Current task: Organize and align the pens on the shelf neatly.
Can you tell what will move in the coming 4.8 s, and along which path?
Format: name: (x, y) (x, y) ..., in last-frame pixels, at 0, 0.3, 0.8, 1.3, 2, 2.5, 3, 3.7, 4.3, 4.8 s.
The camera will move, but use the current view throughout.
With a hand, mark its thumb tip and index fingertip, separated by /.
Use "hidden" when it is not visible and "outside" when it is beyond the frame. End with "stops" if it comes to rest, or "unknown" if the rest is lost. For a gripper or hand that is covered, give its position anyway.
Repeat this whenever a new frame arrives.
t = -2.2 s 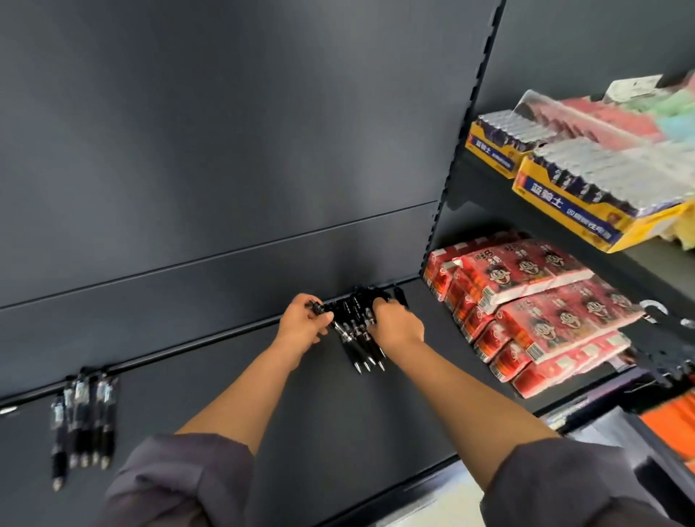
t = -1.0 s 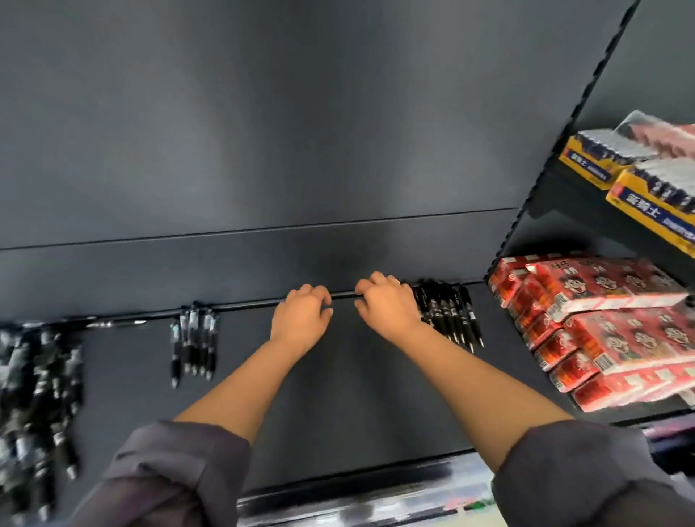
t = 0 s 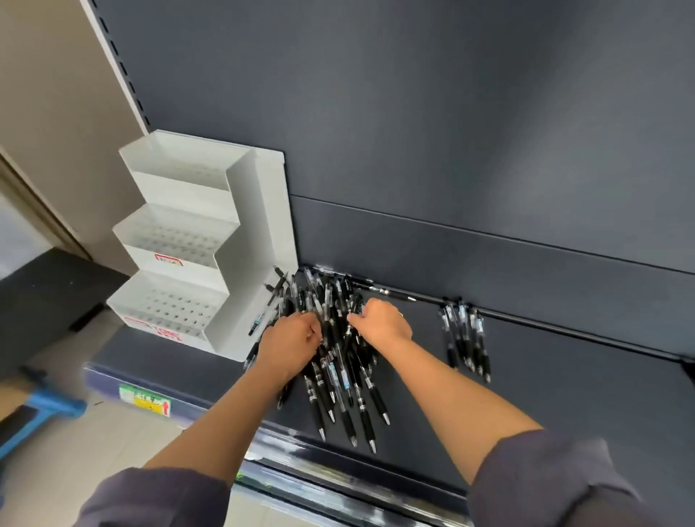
black pen: hidden hidden hidden (362, 317) (402, 300) (416, 308) (440, 325) (491, 331) (529, 341) (498, 335)
black pen: hidden hidden hidden hidden (363, 293) (395, 306) (426, 334) (478, 343) (519, 354) (487, 350)
clear pen with black grip: hidden hidden hidden hidden (384, 326) (384, 326) (384, 326) (429, 311) (462, 338) hidden
left hand: (311, 330)/(318, 332) (324, 320)/(330, 322) (330, 317)/(334, 313) (335, 306)/(339, 298) (362, 290)/(367, 288) (400, 316)/(391, 307) (394, 331)/(383, 308) (411, 323)/(419, 312) (434, 330)/(423, 319) (470, 339)/(448, 309)
right hand: (352, 313)/(364, 319) (365, 302)/(363, 313) (341, 309)/(356, 298) (352, 297)/(359, 303) (401, 304)/(400, 292) (403, 295)/(407, 303) (432, 314)/(431, 315) (486, 320)/(488, 321) (521, 332)/(518, 339) (489, 329)/(485, 334)

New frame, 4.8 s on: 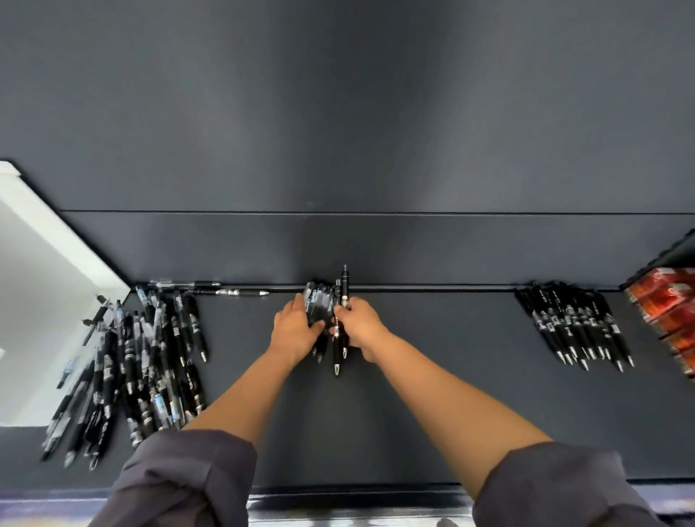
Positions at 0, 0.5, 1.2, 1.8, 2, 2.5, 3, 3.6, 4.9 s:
black pen: (345, 311) (364, 317) (562, 305) hidden hidden hidden hidden hidden hidden
black pen: (337, 328) (361, 338) (561, 322) hidden hidden hidden hidden hidden hidden
row of clear pens: (320, 315) (315, 317) (306, 321) stops
left hand: (321, 321)/(299, 295) (312, 324)/(292, 305) (492, 323)/(495, 319) (553, 330)/(545, 313) (552, 333)/(545, 317) (475, 300)/(472, 295) (198, 368)/(199, 369) (96, 372)/(111, 370) (114, 340)/(128, 323)
right hand: (335, 307)/(334, 313) (355, 315)/(362, 322) (552, 300)/(560, 308) (589, 312)/(597, 316) (601, 318)/(593, 313) (514, 284)/(517, 280) (249, 345)/(256, 346) (165, 325)/(179, 334) (151, 318)/(165, 312)

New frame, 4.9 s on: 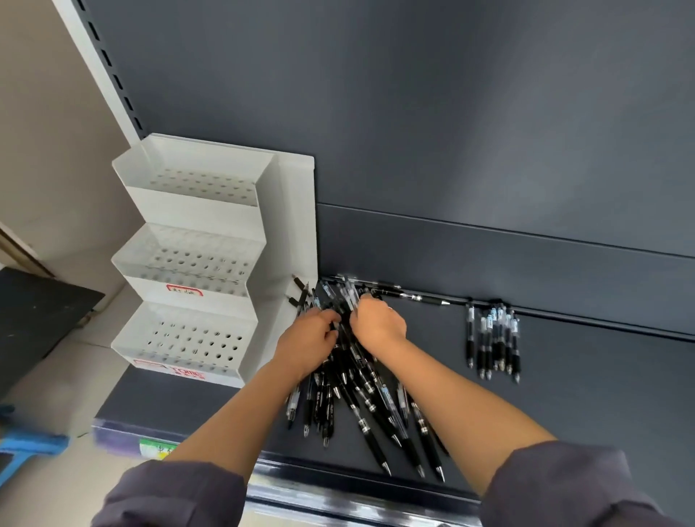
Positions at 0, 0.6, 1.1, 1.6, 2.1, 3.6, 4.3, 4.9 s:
small bunch of clear pens: (356, 310) (398, 296) (403, 298) (398, 302) (402, 297) (527, 339) (515, 345) hidden
black pen: hidden hidden hidden hidden (364, 325) (479, 340) (480, 336) (523, 313)
row of clear pens: (494, 340) (494, 340) (494, 340) (494, 340) (494, 340) (494, 340) (498, 341) (509, 337)
left hand: (335, 326)/(339, 312) (354, 332)/(376, 311) (360, 329)/(374, 318) (373, 332)/(376, 324) (366, 317)/(364, 314) (466, 341)/(471, 345) (479, 333)/(472, 342) (521, 332)/(512, 335)
right hand: (359, 311)/(364, 307) (395, 296)/(398, 301) (397, 298)/(401, 301) (394, 302)/(397, 304) (398, 293)/(401, 298) (520, 330)/(530, 341) (523, 344)/(523, 340) (516, 321)/(535, 340)

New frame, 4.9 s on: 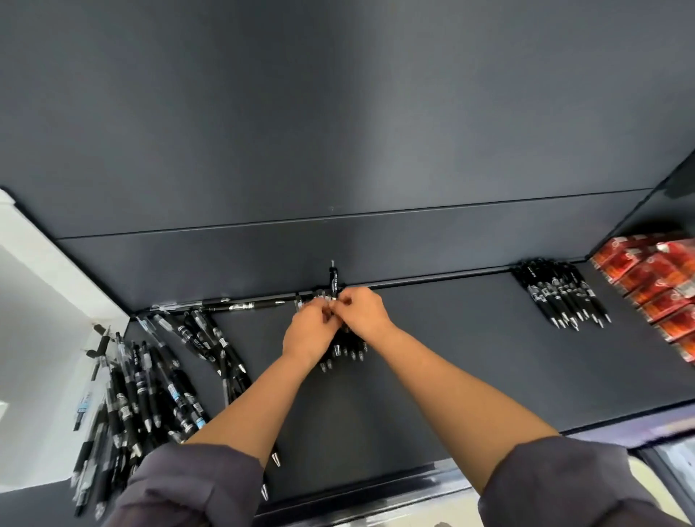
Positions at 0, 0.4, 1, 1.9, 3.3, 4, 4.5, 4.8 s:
black pen: (335, 293) (451, 294) (576, 290) hidden hidden hidden hidden hidden
small bunch of black pens: hidden hidden hidden hidden (233, 333) (247, 337) (282, 312) (341, 302)
clear pen with black grip: hidden hidden hidden hidden hidden (202, 341) (241, 305) (302, 304)
left hand: (337, 312)/(331, 317) (402, 297)/(401, 301) (494, 296)/(490, 299) (378, 309)/(375, 311) (190, 345)/(193, 341) (218, 336)/(214, 329) (245, 316)/(241, 308) (304, 317)/(300, 307)
right hand: (331, 302)/(345, 317) (455, 295)/(452, 297) (584, 287)/(578, 285) (405, 286)/(396, 278) (225, 342)/(237, 332) (251, 344)/(254, 336) (280, 318)/(286, 314) (341, 316)/(347, 312)

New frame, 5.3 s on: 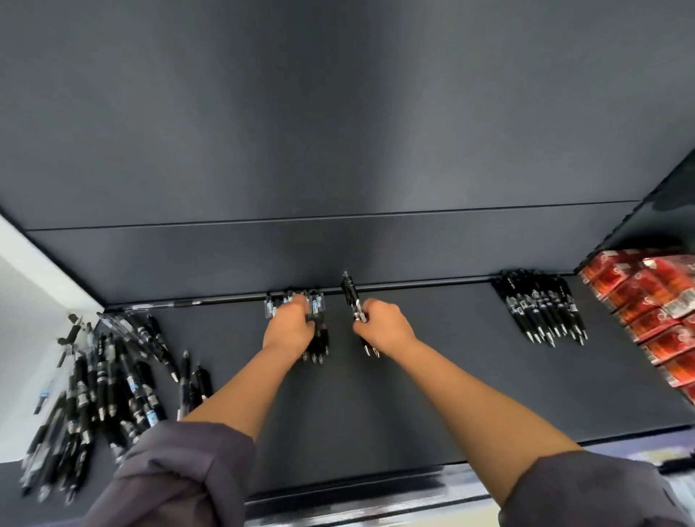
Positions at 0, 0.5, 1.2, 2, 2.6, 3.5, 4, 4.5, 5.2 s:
small bunch of black pens: (359, 313) (468, 304) (546, 290) hidden hidden hidden hidden hidden hidden
pair of black pens: hidden hidden hidden hidden hidden (209, 430) (226, 409) (252, 336) (342, 319)
clear pen with black grip: hidden hidden hidden hidden hidden (175, 452) (163, 458) (189, 339) (279, 355)
left hand: (306, 319)/(304, 314) (415, 316)/(412, 312) (471, 294)/(471, 294) (478, 315)/(474, 313) (283, 348)/(283, 343) (180, 402)/(172, 394) (182, 406)/(173, 398) (189, 339)/(185, 340) (273, 317)/(274, 319)
right hand: (361, 324)/(364, 324) (473, 311)/(474, 316) (554, 293)/(556, 301) (537, 293)/(535, 289) (317, 322)/(316, 319) (196, 424)/(217, 421) (216, 412)/(225, 413) (247, 339)/(259, 338) (340, 317)/(350, 323)

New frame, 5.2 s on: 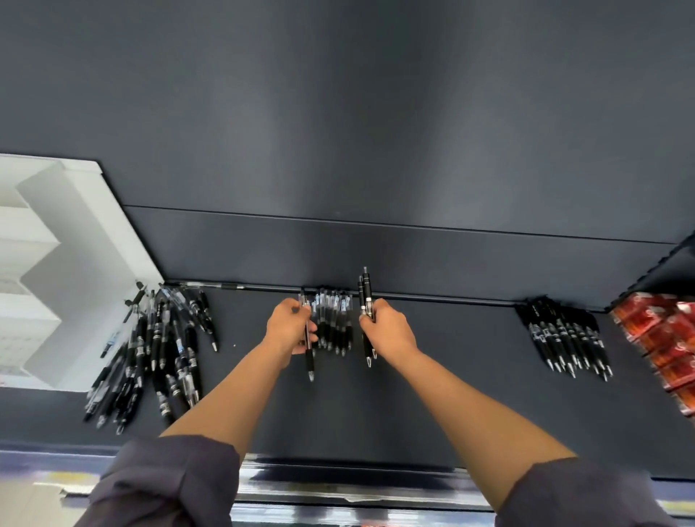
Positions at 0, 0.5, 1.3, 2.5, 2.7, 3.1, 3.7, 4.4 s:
pair of black pens: (367, 316) (366, 317) (401, 317) (571, 342) hidden hidden hidden hidden
left hand: (306, 305)/(306, 307) (315, 302)/(310, 301) (368, 299)/(368, 296) (549, 365)/(523, 319) (547, 353)/(526, 317) (511, 316)/(499, 298) (280, 320)/(276, 309) (144, 335)/(151, 328)
right hand: (365, 314)/(374, 321) (362, 316)/(372, 320) (397, 318)/(407, 322) (571, 327)/(575, 327) (574, 327)/(570, 320) (541, 310)/(540, 301) (314, 315)/(316, 312) (204, 315)/(215, 315)

